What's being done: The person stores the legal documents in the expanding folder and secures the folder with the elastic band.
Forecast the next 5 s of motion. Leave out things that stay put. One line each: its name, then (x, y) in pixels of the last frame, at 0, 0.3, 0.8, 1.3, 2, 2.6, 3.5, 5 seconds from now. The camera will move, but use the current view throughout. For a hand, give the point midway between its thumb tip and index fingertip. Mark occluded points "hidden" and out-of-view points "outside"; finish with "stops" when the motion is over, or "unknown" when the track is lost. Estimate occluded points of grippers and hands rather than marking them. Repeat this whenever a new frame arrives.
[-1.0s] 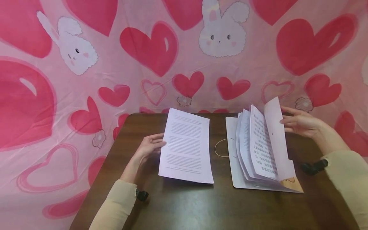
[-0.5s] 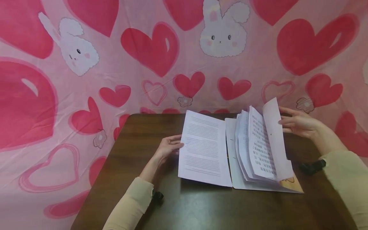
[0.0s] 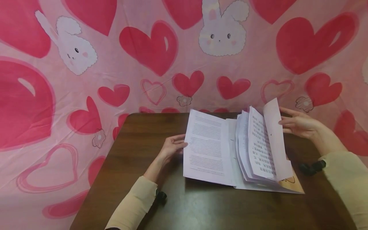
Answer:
white printed document: (208, 148) (213, 150) (207, 150) (210, 150) (221, 150) (225, 147) (230, 149) (235, 147)
left hand: (188, 140) (191, 143) (188, 142) (191, 142) (201, 144) (206, 141) (218, 143) (233, 146)

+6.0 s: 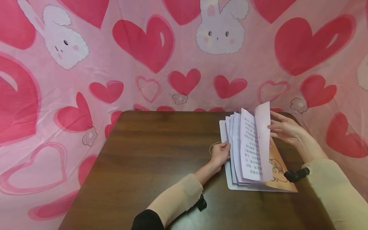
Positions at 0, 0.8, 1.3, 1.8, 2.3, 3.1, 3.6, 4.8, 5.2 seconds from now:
left hand: (231, 144) (232, 146) (235, 146) (238, 146) (237, 148) (225, 139) (205, 127) (212, 145) (212, 147)
right hand: (270, 119) (269, 119) (268, 120) (259, 122) (254, 123) (251, 123) (247, 124) (265, 146) (272, 151)

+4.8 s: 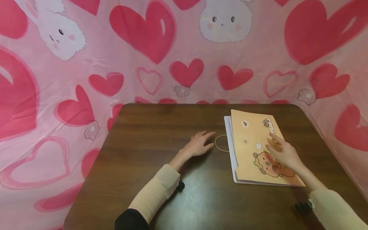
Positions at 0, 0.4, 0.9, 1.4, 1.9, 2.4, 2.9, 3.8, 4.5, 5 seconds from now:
left hand: (215, 139) (216, 141) (217, 144) (217, 146) (216, 144) (214, 139) (218, 141) (228, 138) (236, 132) (243, 138)
right hand: (271, 140) (278, 145) (284, 151) stops

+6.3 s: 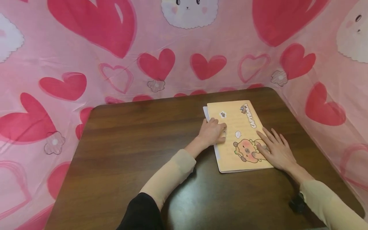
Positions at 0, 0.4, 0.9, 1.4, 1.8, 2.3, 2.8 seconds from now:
right hand: (259, 139) (259, 139) (259, 139) (254, 134) stops

